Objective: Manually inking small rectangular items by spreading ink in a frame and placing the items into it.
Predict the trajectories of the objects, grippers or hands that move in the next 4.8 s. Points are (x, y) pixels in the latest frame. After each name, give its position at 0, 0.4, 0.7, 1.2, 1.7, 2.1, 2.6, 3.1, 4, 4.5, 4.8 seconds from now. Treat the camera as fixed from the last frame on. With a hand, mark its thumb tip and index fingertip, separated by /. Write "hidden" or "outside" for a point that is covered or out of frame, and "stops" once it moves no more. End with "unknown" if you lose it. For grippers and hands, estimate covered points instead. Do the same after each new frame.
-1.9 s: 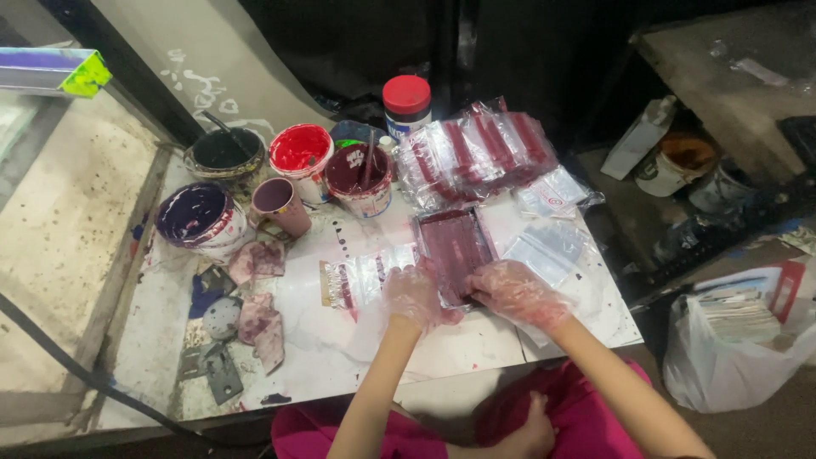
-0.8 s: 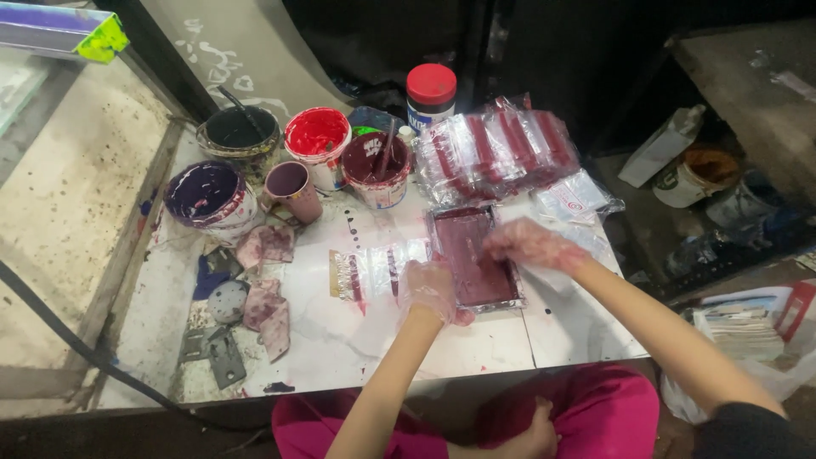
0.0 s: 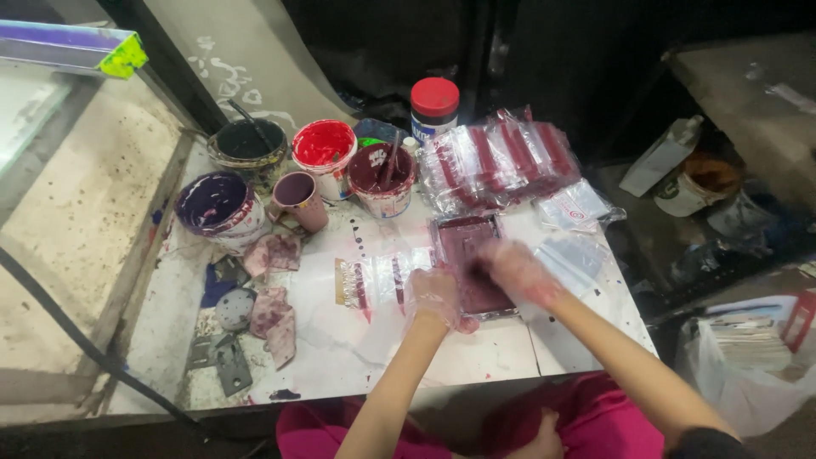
small ink-stained orange squeegee: (478, 270) (481, 288) (484, 300) (462, 249) (470, 241) (486, 296) (469, 231) (487, 287) (478, 253) (457, 233) (471, 271)
left hand: (454, 298)/(452, 300) (451, 311)/(445, 302) (457, 316)/(444, 294) (450, 303)/(447, 300) stops
right hand: (479, 262)/(474, 264) (474, 254)/(462, 252) (491, 295)/(478, 290) (469, 254)/(464, 255) (505, 257)/(511, 256) (495, 297)/(484, 291) (476, 236)/(472, 239) (481, 270)/(480, 276) (485, 250)/(482, 254) (461, 229)/(460, 236) (477, 268)/(466, 271)

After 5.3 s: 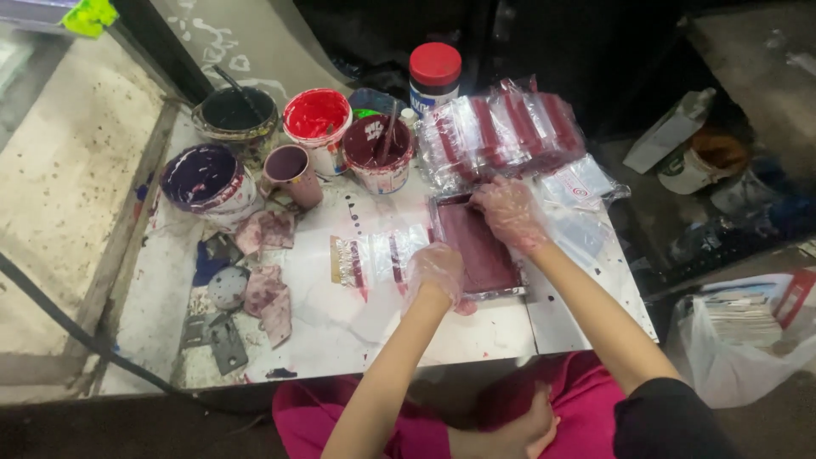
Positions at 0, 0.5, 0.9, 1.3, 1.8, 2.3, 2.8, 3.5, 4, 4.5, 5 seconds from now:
small rectangular screen-printing frame with maroon ink: (476, 245) (478, 240) (473, 242) (476, 241) (476, 243) (478, 241) (474, 245) (474, 242) (488, 235) (334, 285) (246, 300)
small ink-stained orange squeegee: (476, 207) (500, 273) (473, 228) (489, 247) (485, 258) (489, 282) (493, 282) (493, 282) (512, 279) (378, 324) (286, 338)
left hand: (450, 273)/(445, 274) (449, 281)/(449, 280) (453, 279)/(450, 279) (451, 276)/(449, 276) (452, 277)/(449, 279) (467, 316)/(441, 260) (414, 300)/(413, 280) (414, 296)/(411, 279) (415, 298)/(411, 278) (255, 379)/(272, 372) (245, 365)/(258, 352)
right hand: (478, 205)/(475, 208) (499, 262)/(496, 269) (483, 231)/(473, 233) (492, 251)/(482, 251) (488, 254)/(482, 257) (492, 292)/(492, 281) (510, 244)/(509, 248) (512, 240)/(512, 246) (527, 243)/(522, 246) (380, 267)/(376, 273) (304, 265)/(314, 269)

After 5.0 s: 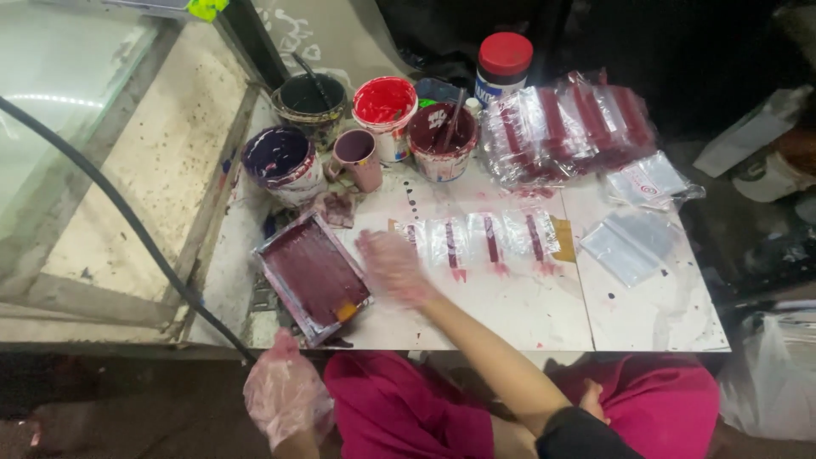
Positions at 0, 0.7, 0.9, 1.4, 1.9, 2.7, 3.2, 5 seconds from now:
clear plastic pouch strip with maroon stripes: (474, 241) (475, 240) (472, 242) (471, 239) (479, 229) (562, 138) (582, 110) hidden
left hand: (309, 332)/(319, 323) (397, 212)/(377, 214) (393, 213)/(376, 215) (403, 214)/(394, 216) (408, 203)/(406, 206) (500, 115)/(479, 122) (558, 162)/(532, 153) (488, 235)/(473, 234)
right hand: (363, 245)/(370, 250) (538, 209)/(532, 203) (540, 211)/(535, 207) (538, 213)/(533, 213) (558, 204)/(552, 205) (639, 101)/(638, 101) (700, 124)/(686, 124) (528, 283)/(526, 267)

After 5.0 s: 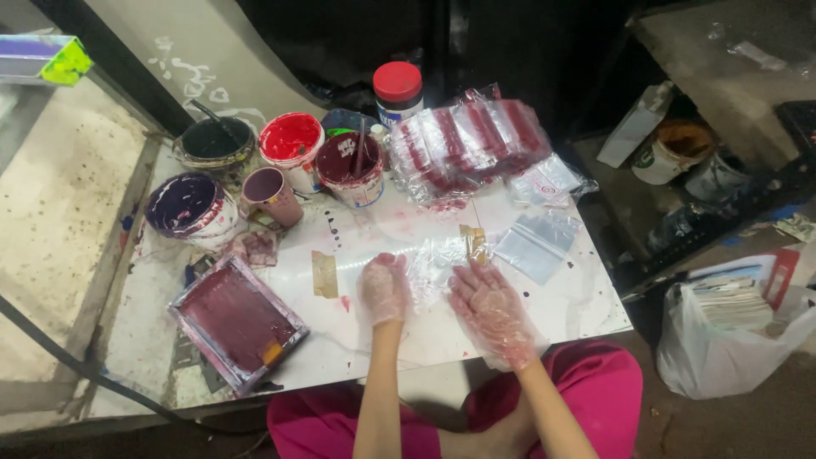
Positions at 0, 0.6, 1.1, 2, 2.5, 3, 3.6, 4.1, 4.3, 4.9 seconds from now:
clear plastic pouch strip: (440, 265) (443, 267) (419, 266) (404, 263) (402, 233) (399, 265) (396, 260) (401, 260) (401, 262) (348, 257)
left hand: (405, 259)/(392, 259) (430, 294)/(426, 296) (353, 257)/(353, 277) (340, 279)/(332, 284) (294, 242)/(291, 254) (301, 248)/(309, 242) (312, 252)/(305, 255) (416, 267)/(391, 247) (366, 265)/(352, 262) (223, 344)/(235, 374)
right hand: (449, 300)/(448, 284) (472, 281)/(472, 280) (460, 279)/(458, 270) (473, 239)/(474, 245) (492, 207)/(493, 214) (486, 268)/(483, 268) (486, 253)/(492, 255) (449, 236)/(456, 213) (467, 232)/(472, 222) (406, 282)/(397, 270)

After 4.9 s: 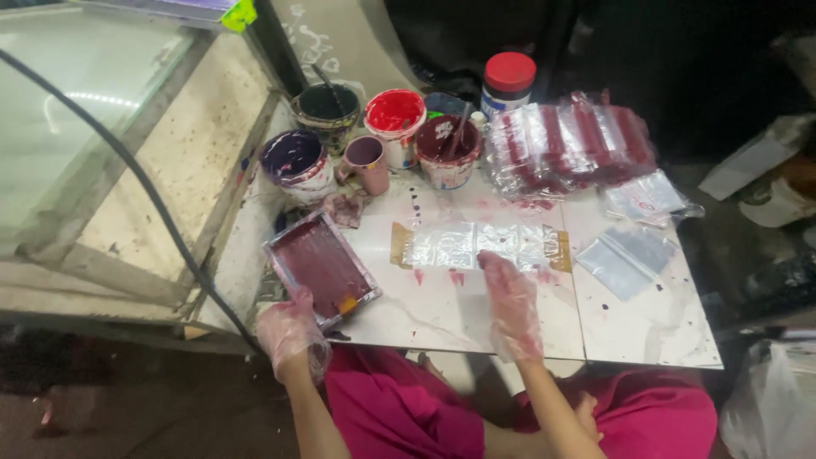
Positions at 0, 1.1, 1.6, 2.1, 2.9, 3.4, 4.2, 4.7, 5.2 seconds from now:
small rectangular screen-printing frame with maroon ink: (321, 270) (495, 247) (499, 244) (501, 246) (503, 240) (502, 245) (504, 237) stops
small ink-stained orange squeegee: (347, 305) (499, 291) (502, 286) (505, 288) (507, 268) (515, 220) (503, 279) (502, 225) (503, 237)
left hand: (305, 288)/(308, 318) (465, 255)/(453, 276) (473, 246)/(466, 269) (473, 252)/(468, 272) (494, 295)/(468, 244) (488, 299)/(465, 247) (483, 235)/(473, 257) (479, 242)/(472, 261) (470, 253)/(470, 258)
right hand: (489, 266)/(478, 254) (497, 309)/(495, 295) (506, 301)/(503, 289) (509, 300)/(503, 291) (505, 269)/(506, 275) (516, 222)/(523, 223) (504, 275)/(509, 276) (504, 227)/(507, 231) (505, 232)/(509, 246)

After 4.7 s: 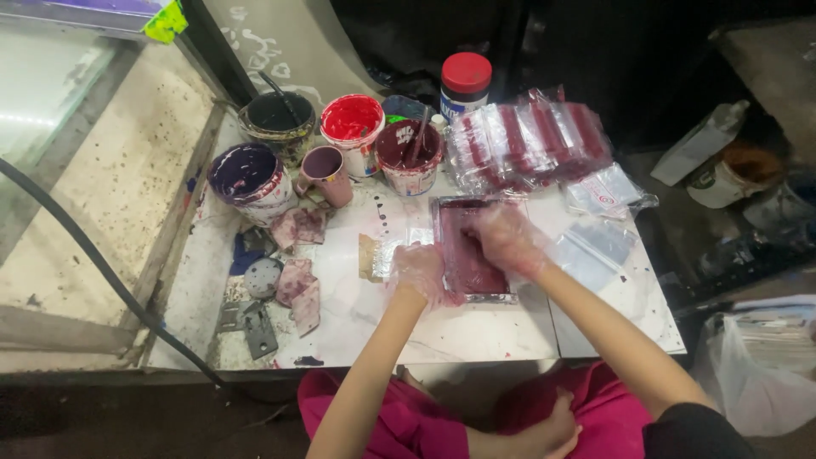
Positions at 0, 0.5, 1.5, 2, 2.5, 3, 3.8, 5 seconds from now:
small ink-stained orange squeegee: (471, 229) (473, 242) (470, 232) (468, 220) (478, 288) (472, 225) (470, 227) (480, 247)
left hand: (448, 254)/(443, 273) (440, 264)/(441, 269) (435, 270)/(439, 271) (436, 271)/(439, 269) (437, 281)/(438, 276) (434, 273)/(437, 274) (434, 265)/(439, 272) (439, 259)/(442, 268)
right hand: (472, 233)/(476, 236) (473, 238)/(479, 251) (475, 241)/(471, 246) (470, 228)/(475, 234) (473, 223)/(476, 226) (476, 241)/(475, 241) (468, 236)/(464, 243) (486, 248)/(479, 250)

